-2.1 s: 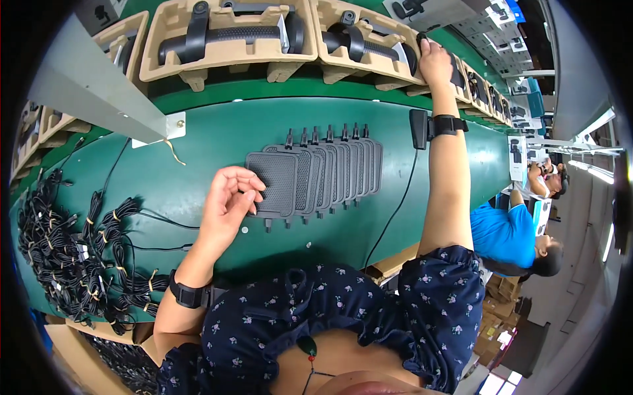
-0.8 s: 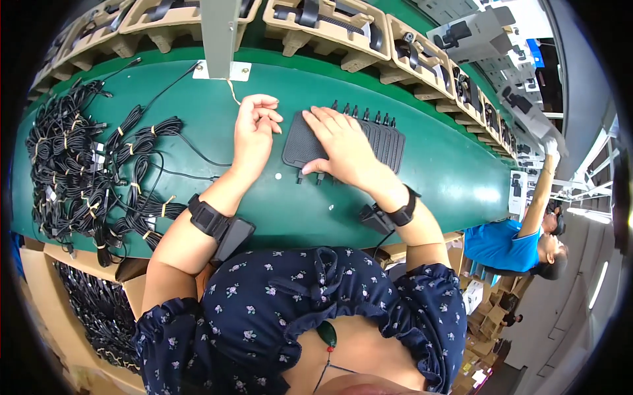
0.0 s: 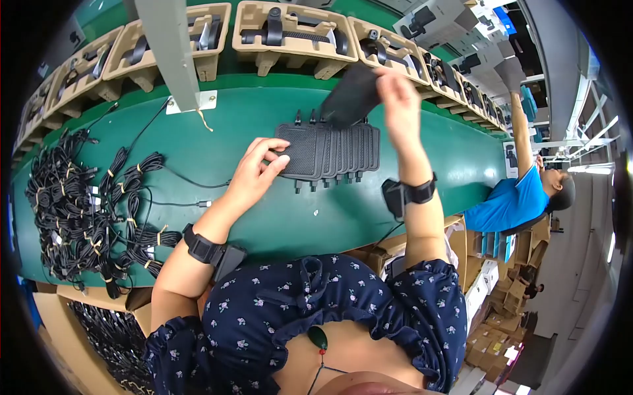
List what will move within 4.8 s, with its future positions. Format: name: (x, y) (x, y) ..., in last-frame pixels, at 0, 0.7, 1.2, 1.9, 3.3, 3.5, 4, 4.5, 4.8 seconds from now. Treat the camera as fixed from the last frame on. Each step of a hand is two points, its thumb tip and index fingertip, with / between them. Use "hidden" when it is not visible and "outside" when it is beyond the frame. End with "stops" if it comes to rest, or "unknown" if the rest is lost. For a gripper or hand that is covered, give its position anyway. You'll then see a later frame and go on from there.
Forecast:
black rectangular pad: (351, 96) (418, 56) (411, 42) (427, 62) stops
bundled black USB cable: (142, 169) (142, 169) (142, 169) (139, 180) (327, 114) (400, 73) (417, 54) (402, 52) (404, 54)
left hand: (284, 156)/(287, 147) (277, 162)/(279, 149) (286, 157)/(289, 147) (301, 158)/(305, 135) (277, 154)/(279, 135) (271, 156)/(274, 137) (269, 162)/(272, 145) (265, 160)/(266, 142) (265, 163)/(269, 149)
right hand: (381, 80)/(374, 74) (432, 39)/(429, 36) (402, 38)/(411, 28) (170, 173)/(155, 156) (331, 118)/(333, 105) (401, 77)/(405, 74) (414, 57)/(420, 57) (397, 53)/(402, 55) (396, 52)/(400, 54)

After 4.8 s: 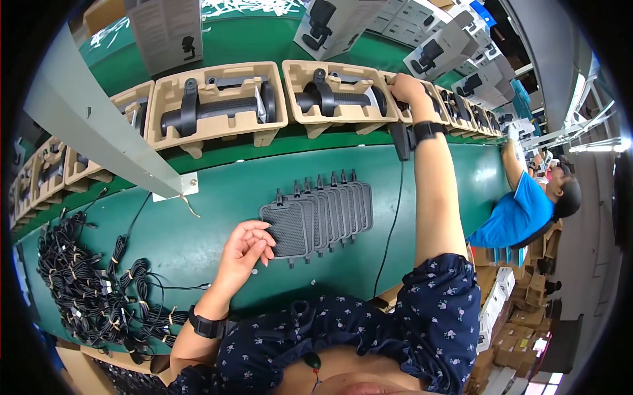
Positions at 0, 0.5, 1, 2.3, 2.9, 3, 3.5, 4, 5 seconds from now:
black rectangular pad: (284, 230) (284, 230) (284, 230) (405, 85) (397, 90) (368, 91) hidden hidden (389, 119)
bundled black USB cable: (118, 254) (118, 254) (118, 254) (118, 254) (118, 254) (118, 254) (118, 254) (167, 241) (277, 179)
left hand: (267, 240)/(269, 225) (267, 237)/(271, 224) (245, 220)/(251, 213) (244, 221)/(249, 216) (252, 222)/(259, 213) (255, 219)/(262, 212) (265, 217)/(274, 201) (291, 219)/(290, 205) (264, 216)/(265, 213)
right hand: (391, 86)/(395, 87) (402, 88)/(402, 83) (407, 92)/(411, 85) (423, 70)/(422, 62) (393, 84)/(405, 72) (363, 88)/(375, 70) (128, 255)/(114, 246) (171, 244)/(174, 232) (285, 181)/(277, 182)

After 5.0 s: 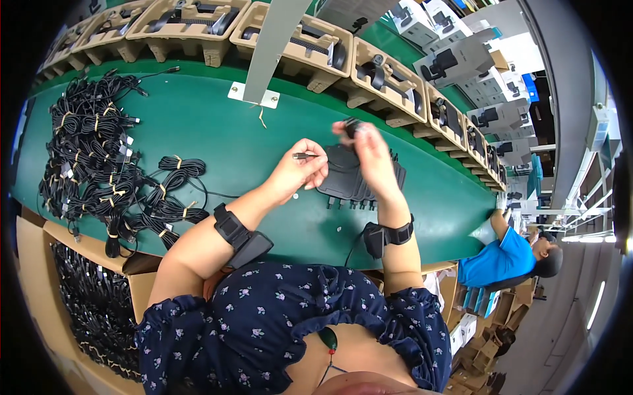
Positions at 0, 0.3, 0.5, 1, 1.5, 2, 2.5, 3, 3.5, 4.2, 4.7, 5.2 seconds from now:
black rectangular pad: (339, 176) (339, 176) (339, 176) (339, 176) (339, 176) (339, 176) (339, 176) (327, 171) (446, 103) (432, 103) (442, 111) (442, 111)
bundled black USB cable: (351, 129) (346, 140) (443, 112) (439, 104) (437, 104) hidden hidden hidden hidden hidden hidden hidden
bundled black USB cable: (182, 165) (182, 165) (182, 165) (182, 165) (182, 165) (182, 165) (182, 165) (182, 165) (182, 165) (182, 165) (182, 165) (202, 150)
left hand: (325, 154)/(323, 154) (319, 156)/(319, 144) (317, 156)/(319, 145) (319, 166)/(322, 158) (319, 168)/(323, 162) (317, 161)/(322, 154) (312, 152)/(312, 143) (313, 158)/(315, 148) (309, 162)/(312, 148) (318, 162)/(320, 148) (327, 153)/(326, 143) (328, 163)/(328, 151)
right hand: (360, 131)/(349, 132) (355, 147)/(357, 131) (440, 120)/(447, 115) (441, 107)/(448, 105) (437, 104)/(442, 109) (443, 106)/(446, 106) (344, 178)/(355, 146) (325, 189)/(347, 140) (444, 109)/(454, 108) (438, 113)/(448, 106) (207, 155)/(203, 136) (217, 159)/(217, 149)

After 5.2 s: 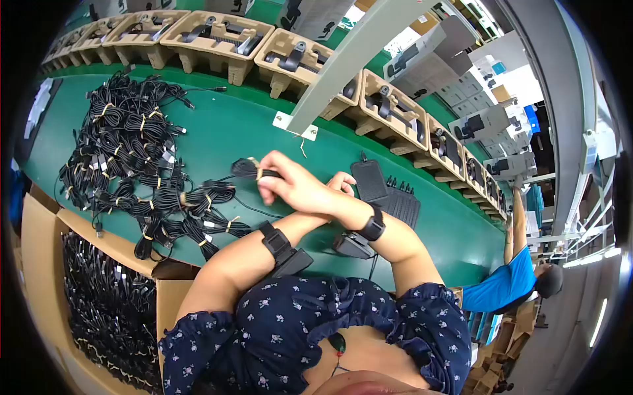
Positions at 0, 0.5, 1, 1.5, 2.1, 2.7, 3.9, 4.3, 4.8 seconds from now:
black rectangular pad: (369, 180) (369, 180) (369, 180) (369, 180) (369, 180) (369, 180) (453, 139) (430, 129) (450, 140)
bundled black USB cable: (253, 170) (409, 155) (369, 193) (467, 157) (439, 132) (444, 140) hidden hidden hidden
bundled black USB cable: (209, 196) (209, 196) (209, 196) (332, 159) (314, 175) (317, 174) (314, 175) (316, 176) (330, 179)
left hand: (358, 196)/(358, 185) (354, 174)/(359, 179) (363, 202)/(364, 192) (331, 176)/(342, 159) (323, 181)/(325, 167) (324, 178)/(325, 167) (321, 179)/(321, 168) (323, 180)/(322, 168) (331, 179)/(336, 170)
right hand: (266, 180)/(266, 171) (410, 161)/(399, 159) (373, 203)/(372, 183) (463, 159)/(470, 154) (437, 133)/(443, 135) (446, 141)/(447, 138) (469, 134)/(470, 127) (433, 123)/(436, 114) (341, 182)/(340, 161)

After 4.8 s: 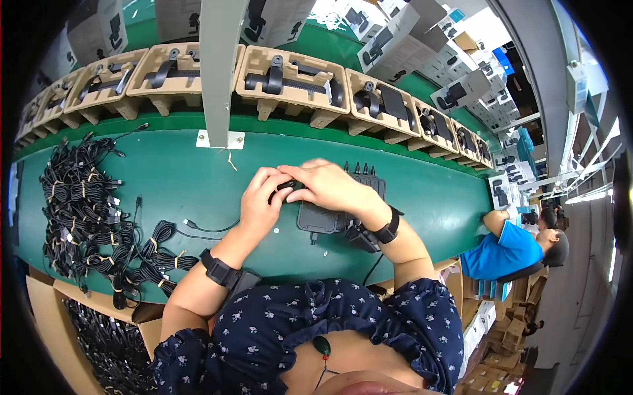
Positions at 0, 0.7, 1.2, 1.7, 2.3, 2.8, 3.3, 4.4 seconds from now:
bundled black USB cable: (283, 188) (333, 148) (274, 165) (296, 206) (345, 134) (401, 105) (386, 92) hidden
left hand: (285, 187)/(288, 176) (287, 178)/(293, 176) (276, 169)/(292, 170) (302, 201)/(303, 204) (287, 185)/(282, 171) (286, 190)/(282, 175) (286, 193)/(283, 178) (289, 189)/(290, 179)
right hand: (295, 189)/(290, 165) (357, 142)/(360, 133) (287, 205)/(289, 187) (304, 217)/(293, 189) (351, 148)/(352, 132) (406, 102)/(409, 104) (383, 93)/(393, 94) (394, 105)/(410, 96)

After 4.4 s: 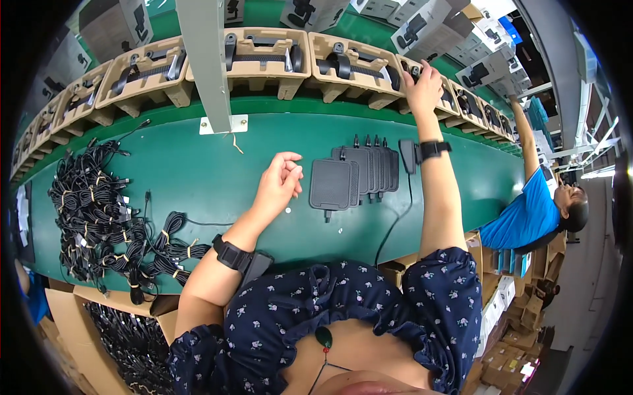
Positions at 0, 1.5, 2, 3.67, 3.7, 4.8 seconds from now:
black rectangular pad: (329, 185) (333, 158) (413, 70) (413, 79) stops
bundled black USB cable: (170, 229) (170, 229) (170, 229) (178, 228) (178, 226) (304, 107)
left hand: (301, 169)/(301, 159) (310, 177)/(311, 174) (310, 186)/(309, 176) (323, 182)/(321, 177) (320, 180)/(318, 176) (300, 156)/(305, 152)
right hand: (405, 75)/(422, 64) (347, 144)/(350, 132) (420, 56)/(426, 52) (196, 242)/(187, 214) (194, 243)/(184, 213) (314, 110)/(312, 119)

